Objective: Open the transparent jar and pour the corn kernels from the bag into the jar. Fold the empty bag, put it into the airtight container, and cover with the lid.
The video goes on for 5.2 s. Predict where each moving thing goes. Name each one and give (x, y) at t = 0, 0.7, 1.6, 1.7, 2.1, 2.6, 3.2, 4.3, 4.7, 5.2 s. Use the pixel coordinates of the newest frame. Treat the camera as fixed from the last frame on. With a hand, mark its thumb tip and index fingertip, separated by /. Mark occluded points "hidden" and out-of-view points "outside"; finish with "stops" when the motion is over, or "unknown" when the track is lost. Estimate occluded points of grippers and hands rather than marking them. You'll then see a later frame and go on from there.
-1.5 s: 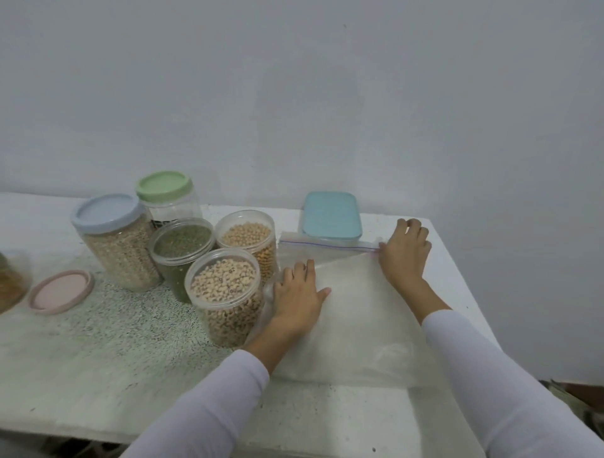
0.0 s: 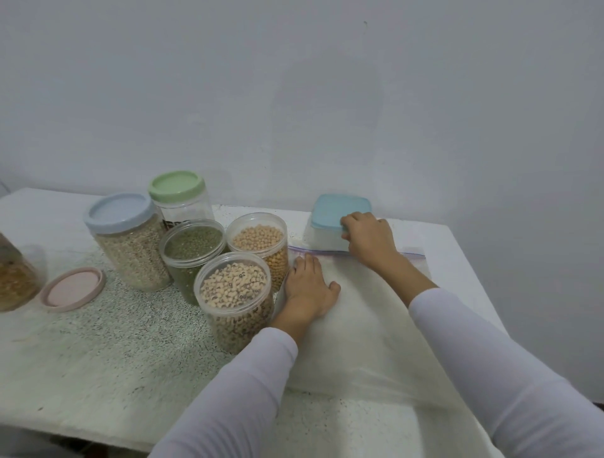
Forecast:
clear zip bags: (363, 326) (229, 200) stops
clear jar of corn kernels: (13, 276) (13, 276) (26, 265) (28, 264) (21, 264) (5, 268) (1, 269) (4, 274) outside outside
round pink lid: (73, 288) (73, 288) (70, 291) (75, 291) outside outside outside outside outside outside
light blue rectangular lid: (340, 212) (319, 213) hidden hidden hidden hidden hidden hidden hidden hidden
left hand: (333, 278)/(314, 252) (313, 225)/(307, 207) outside outside outside outside outside outside outside outside
right hand: (347, 227)/(345, 219) (331, 211)/(320, 195) (26, 322)/(56, 269) (38, 321)/(58, 276) outside outside outside outside outside outside

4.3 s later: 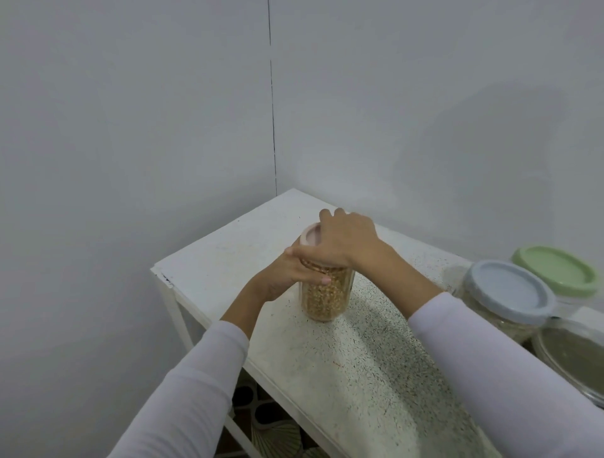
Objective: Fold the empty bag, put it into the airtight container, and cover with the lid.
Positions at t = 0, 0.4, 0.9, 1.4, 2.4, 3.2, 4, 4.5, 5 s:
clear jar of corn kernels: (326, 285) (325, 285) (322, 286) (401, 273) (486, 240) (491, 233) stops
round pink lid: (321, 236) (321, 243) (318, 235) (409, 237) (498, 209) (500, 203) stops
jar with green lid: (554, 280) (554, 280) (554, 280) (554, 280) outside outside stops
grain jar with blue lid: (502, 304) (502, 304) (502, 304) (502, 304) (502, 304) (487, 313) (544, 251) (547, 249) (552, 247)
open jar of green mung beans: (574, 359) (574, 359) (574, 359) (574, 359) (574, 359) (574, 359) (574, 359) (574, 359) (562, 350)
left hand: (332, 285)/(335, 240) (333, 285)/(326, 235) (337, 292)/(320, 241) (421, 286)/(390, 238) (517, 249)/(470, 214) (439, 229)/(420, 215) (447, 237)/(444, 230) (533, 290)/(533, 273) (561, 362)/(573, 300)
right hand: (287, 247)/(322, 219) (305, 269)/(290, 231) (288, 244)/(299, 218) (498, 258)/(480, 231) outside (507, 325)/(457, 263) (545, 258)/(555, 206) (549, 245)/(567, 204) outside

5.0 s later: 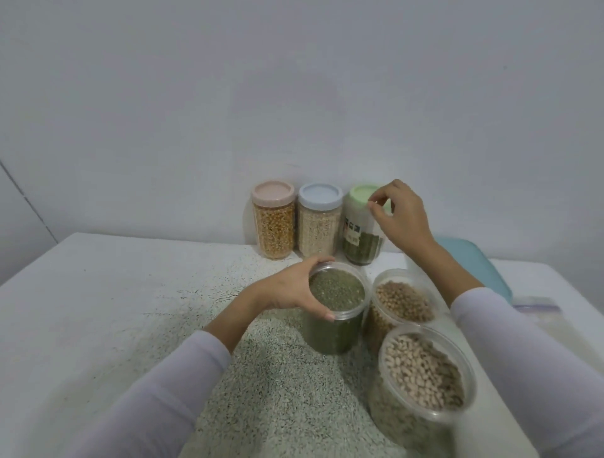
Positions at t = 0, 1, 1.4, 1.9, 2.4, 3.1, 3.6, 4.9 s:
open jar of green mung beans: (335, 307) (373, 263) stops
open jar of soybeans: (398, 307) (415, 307) (375, 324) (300, 315) (278, 318) (262, 268) (263, 263) (263, 278)
open jar of black-eyed peas: (421, 387) (421, 387) (421, 387) (416, 382) (368, 357) (315, 269) (313, 266) (321, 261)
translucent rectangular container: (472, 283) (472, 283) (472, 283) (472, 283) (472, 283) (472, 283) (472, 283) (462, 271)
light blue rectangular lid: (474, 266) (474, 266) (474, 266) (474, 266) (474, 266) (474, 266) (474, 266) (473, 239)
left hand: (332, 321)/(335, 261) (393, 269)/(359, 225) (367, 272)/(354, 262) (309, 276)/(297, 257) (310, 303)/(289, 252) (280, 282)/(274, 228) (294, 255)/(282, 224) (446, 294)/(437, 282)
right hand: (371, 202)/(371, 201) (406, 264)/(417, 284) (388, 290)/(389, 297) (385, 343)/(366, 302) (359, 376)/(342, 301) (303, 275)/(310, 231) (303, 266)/(312, 229) (495, 240)/(484, 248)

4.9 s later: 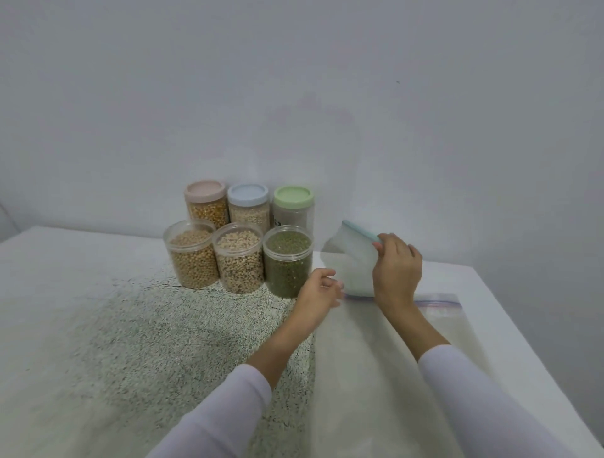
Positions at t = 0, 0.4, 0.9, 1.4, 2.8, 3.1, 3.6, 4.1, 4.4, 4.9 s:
clear zip bags: (396, 378) (396, 378) (396, 378) (396, 378) (396, 378) (396, 378) (396, 378) (396, 378) (399, 378) (412, 294)
translucent rectangular container: (354, 263) (298, 232) (175, 294) (148, 359) (147, 348) (140, 346) (134, 345) stops
light blue rectangular lid: (366, 233) (302, 207) (179, 250) (221, 252) (65, 332) (78, 340) stops
left hand: (340, 283)/(336, 273) (275, 216)/(316, 216) (168, 283)/(203, 266) (115, 344)/(163, 337) (18, 334)/(11, 321) (45, 337)/(33, 326) (42, 272)/(17, 266) (311, 306)/(294, 302) (343, 316)/(322, 315) (336, 244)/(329, 242)
right hand: (380, 234)/(378, 242) (331, 224)/(329, 216) (212, 244)/(210, 254) (259, 200)/(252, 217) (188, 314)/(192, 308) (185, 310)/(191, 307) (204, 277)/(202, 291) (396, 292)/(407, 287) (449, 324)/(486, 333) (464, 250)/(470, 257)

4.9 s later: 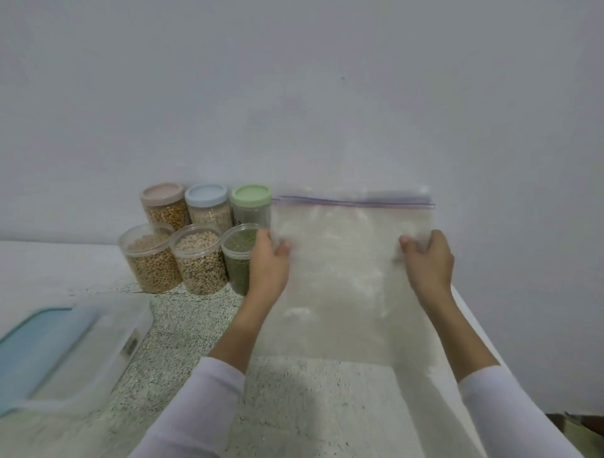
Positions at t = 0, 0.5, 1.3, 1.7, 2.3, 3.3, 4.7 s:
clear zip bags: (347, 279) (348, 259) (355, 352) (354, 356) (343, 304) (344, 329) (328, 299)
left hand: (287, 238)/(280, 235) (283, 240)/(278, 238) (269, 312)/(265, 297) (272, 350)/(282, 335) (274, 309)/(272, 324) (322, 319)/(310, 295) (313, 348)/(313, 336)
right hand: (407, 235)/(414, 242) (407, 241)/(424, 237) (434, 317)/(420, 308) (448, 366)/(414, 347) (411, 303)/(413, 317) (388, 279)/(388, 267) (358, 318)/(362, 335)

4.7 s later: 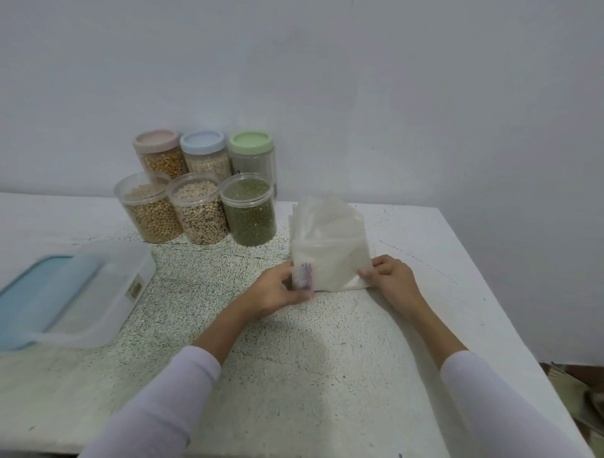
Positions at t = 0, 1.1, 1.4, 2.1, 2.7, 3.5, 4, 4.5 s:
clear zip bags: (329, 248) (330, 242) (331, 240) (323, 264) (324, 268) (291, 260) (147, 246) (76, 271)
left hand: (313, 295)/(313, 284) (332, 271)/(322, 251) (318, 258)/(314, 243) (300, 229)/(285, 237) (298, 243)/(283, 245) (269, 220)/(274, 234) (160, 196)/(149, 179) (67, 217)/(56, 206)
right hand: (359, 268)/(362, 284) (340, 287)/(350, 258) (352, 269)/(353, 263) (345, 245)/(356, 259) (338, 244)/(360, 259) (321, 252)/(313, 224) (131, 209)/(142, 201) (86, 232)/(106, 229)

